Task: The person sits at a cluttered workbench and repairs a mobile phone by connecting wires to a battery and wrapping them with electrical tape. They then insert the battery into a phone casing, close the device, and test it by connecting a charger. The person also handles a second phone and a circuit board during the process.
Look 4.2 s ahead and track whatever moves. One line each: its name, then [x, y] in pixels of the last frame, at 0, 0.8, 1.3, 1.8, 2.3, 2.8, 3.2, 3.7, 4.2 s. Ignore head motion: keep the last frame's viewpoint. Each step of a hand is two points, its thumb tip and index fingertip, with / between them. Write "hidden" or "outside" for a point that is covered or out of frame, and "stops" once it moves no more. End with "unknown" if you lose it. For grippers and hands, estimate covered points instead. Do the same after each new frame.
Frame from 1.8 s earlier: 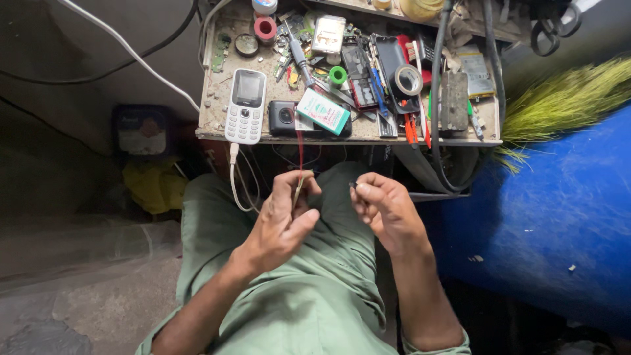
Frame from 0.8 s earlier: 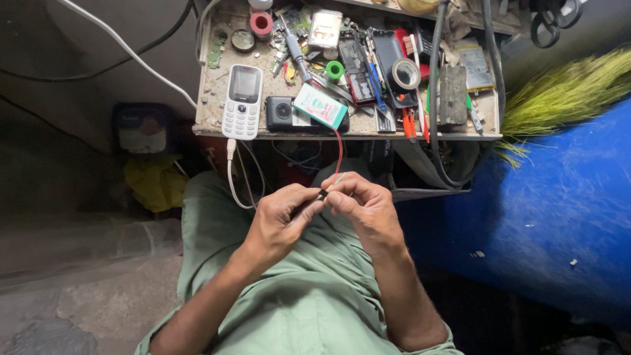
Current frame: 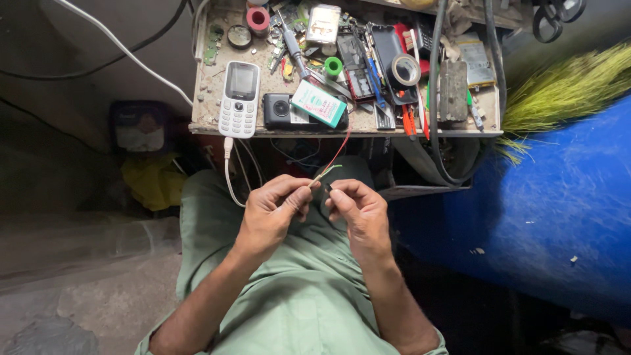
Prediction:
beige cable with stripped colored wires: [314, 181] [321, 185] [326, 184] [327, 182] [332, 191] [332, 190] [336, 193] [329, 197] [336, 201]
left hand: [307, 191]/[317, 188] [310, 195]/[311, 176] [314, 197]/[316, 186] [310, 202]/[320, 183] [319, 203]/[323, 188] [321, 201]/[308, 174] [321, 206]/[306, 179] [320, 214]/[314, 190] [320, 216]/[320, 205]
right hand: [337, 194]/[333, 189] [329, 192]/[322, 187] [330, 195]/[325, 189] [338, 202]/[329, 190] [330, 198]/[327, 196] [344, 195]/[326, 186] [334, 199]/[327, 197] [328, 208]/[324, 206] [353, 194]/[341, 187]

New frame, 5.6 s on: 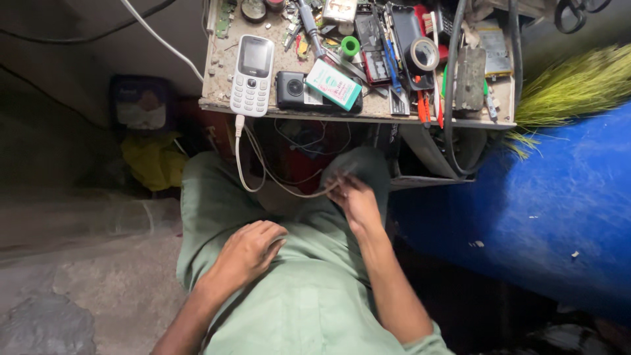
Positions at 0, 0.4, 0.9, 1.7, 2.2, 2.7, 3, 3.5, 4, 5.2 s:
beige cable with stripped colored wires: [314, 194] [297, 171] [261, 168] [197, 132] [150, 105] stops
green and white phone battery: [333, 85] [333, 85] [333, 85] [333, 85] [333, 85] [351, 90] [378, 128] [371, 145] [297, 158] [288, 180]
black keypad phone: [314, 95] [314, 95] [314, 95] [314, 95] [314, 95] [314, 95] [313, 93] [307, 98] [283, 163] [285, 187]
left hand: [283, 243]/[282, 234] [272, 246]/[270, 237] [251, 227]/[248, 220] [125, 126]/[115, 122] [178, 144]/[170, 132] [306, 109]/[306, 66] [310, 120]/[311, 72] [309, 105]/[311, 81] [262, 144]/[281, 114] [272, 169]/[292, 151]
right hand: [341, 179]/[335, 172] [310, 153]/[307, 149] [270, 157]/[265, 152] [287, 217]/[280, 219] [338, 111]/[349, 88] [350, 112]/[365, 74] [375, 154]/[381, 121] [381, 153]/[367, 145] [311, 179]/[303, 158] [308, 206]/[319, 171]

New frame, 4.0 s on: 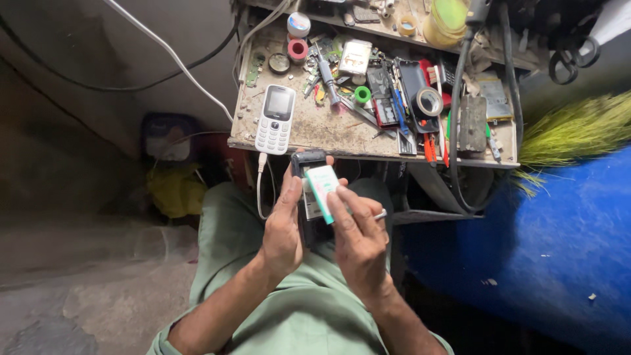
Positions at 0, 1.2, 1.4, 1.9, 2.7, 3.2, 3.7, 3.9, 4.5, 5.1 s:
green and white phone battery: [324, 192] [314, 212] [308, 212] [269, 240] [271, 235] [286, 196] hidden hidden hidden hidden
black keypad phone: [313, 197] [313, 219] [307, 219] [269, 249] [270, 244] [286, 203] [302, 188] [304, 199] [304, 214] [319, 219]
dark blue-gray phone back cover: [416, 93] [416, 93] [416, 93] [416, 93] [435, 91] [361, 127] [301, 184] [303, 195] [305, 206] [319, 216]
left hand: [294, 179]/[312, 152] [302, 202]/[320, 186] [312, 216]/[309, 183] [276, 246]/[277, 216] [277, 248]/[276, 209] [262, 195]/[281, 169] [308, 184]/[303, 154] [302, 181]/[305, 157] [290, 221]/[294, 189] [296, 235]/[298, 210]
right hand: [337, 213]/[332, 194] [333, 238]/[343, 205] [337, 233]/[335, 213] [395, 154]/[404, 145] [467, 105]/[464, 105] [405, 174]/[399, 168] [328, 227]/[323, 221] [319, 228]/[309, 225] [334, 231]/[329, 212] [344, 232]/[346, 210]

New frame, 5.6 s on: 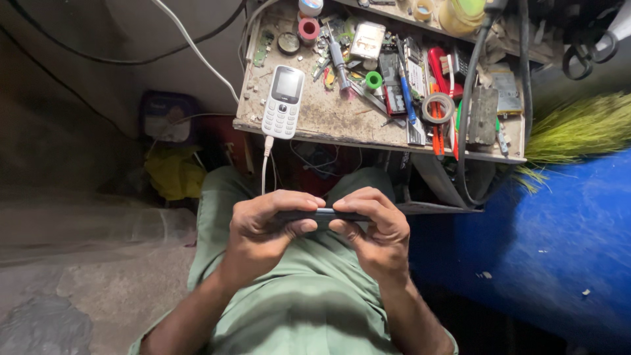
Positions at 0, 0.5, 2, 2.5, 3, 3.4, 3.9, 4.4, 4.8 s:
black keypad phone: [323, 215] [317, 225] [314, 253] [338, 229] [354, 187] [357, 120] [358, 119] [359, 118] [360, 114]
dark blue-gray phone back cover: [323, 211] [317, 221] [313, 251] [339, 226] [357, 184] [359, 119] [360, 116] [362, 115] [362, 105]
left hand: [312, 228]/[313, 209] [317, 236]/[312, 214] [317, 223]/[326, 188] [332, 245]/[339, 223] [361, 200]/[360, 175] [356, 125]/[358, 110] [361, 123]/[360, 108] [356, 118]/[361, 108] [351, 104]/[361, 87]
right hand: [329, 229]/[338, 208] [320, 231]/[333, 211] [340, 249]/[351, 207] [366, 234]/[367, 217] [378, 195]/[382, 177] [370, 126]/[370, 113] [373, 125]/[368, 111] [369, 118]/[368, 110] [368, 116]/[372, 100]

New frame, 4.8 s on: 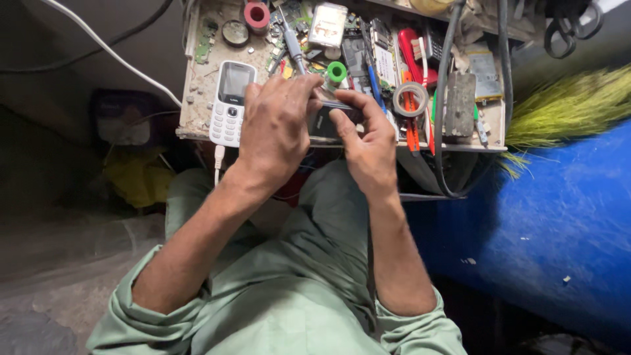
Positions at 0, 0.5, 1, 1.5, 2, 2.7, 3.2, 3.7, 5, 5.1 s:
black keypad phone: [323, 113] [324, 142] [326, 153] [330, 156] [320, 124] [319, 133] [320, 135] [319, 134] [323, 203] [316, 222]
dark blue-gray phone back cover: [325, 104] [326, 129] [328, 148] [333, 152] [322, 121] [321, 131] [322, 133] [322, 132] [323, 199] [316, 218]
left hand: [312, 103]/[321, 84] [323, 135]/[325, 108] [319, 157]/[329, 124] [325, 161]/[329, 134] [319, 130]/[312, 111] [312, 145]/[318, 121] [312, 147]/[319, 122] [315, 145]/[320, 121] [313, 212]/[298, 175] [305, 231]/[293, 200]
right hand: [333, 114]/[337, 94] [344, 137]/[345, 124] [341, 157]/[345, 138] [343, 162]/[346, 141] [331, 132]/[332, 114] [326, 139]/[331, 123] [327, 140]/[331, 125] [330, 132]/[331, 124] [345, 213]/[352, 189] [339, 232]/[344, 209]

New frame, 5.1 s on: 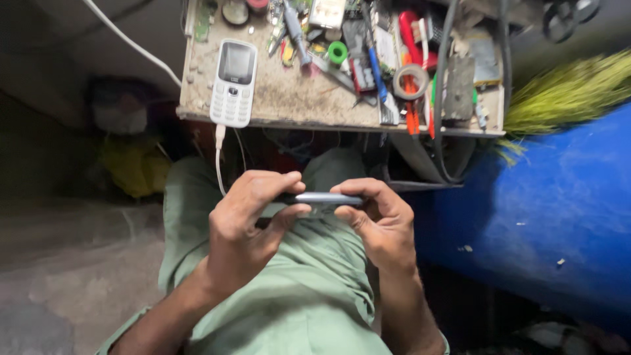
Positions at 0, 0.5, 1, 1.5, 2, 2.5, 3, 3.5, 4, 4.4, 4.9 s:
black keypad phone: [317, 200] [297, 243] [293, 241] [292, 233] [292, 237] [293, 240] [294, 242] [291, 241] [290, 239] [290, 238] [282, 236]
dark blue-gray phone back cover: [317, 196] [297, 240] [297, 234] [303, 232] [299, 236] [298, 240] [307, 242] [303, 241] [302, 238] [302, 233] [299, 229]
left hand: [306, 209]/[295, 174] [284, 254]/[277, 232] [280, 242]/[261, 206] [284, 206]/[289, 182] [281, 207]/[302, 197] [282, 210]/[305, 203] [294, 222]/[282, 190] [295, 228]/[274, 190] [293, 226]/[272, 189] [308, 243]/[271, 191] [301, 238]/[261, 192]
right hand: [340, 212]/[345, 190] [329, 257]/[333, 236] [317, 271]/[328, 249] [308, 278]/[311, 247] [300, 278]/[303, 248] [297, 283]/[300, 253] [309, 264]/[301, 248] [307, 258]/[298, 251] [305, 256]/[297, 250] [307, 257]/[296, 250] [302, 252]/[295, 247]

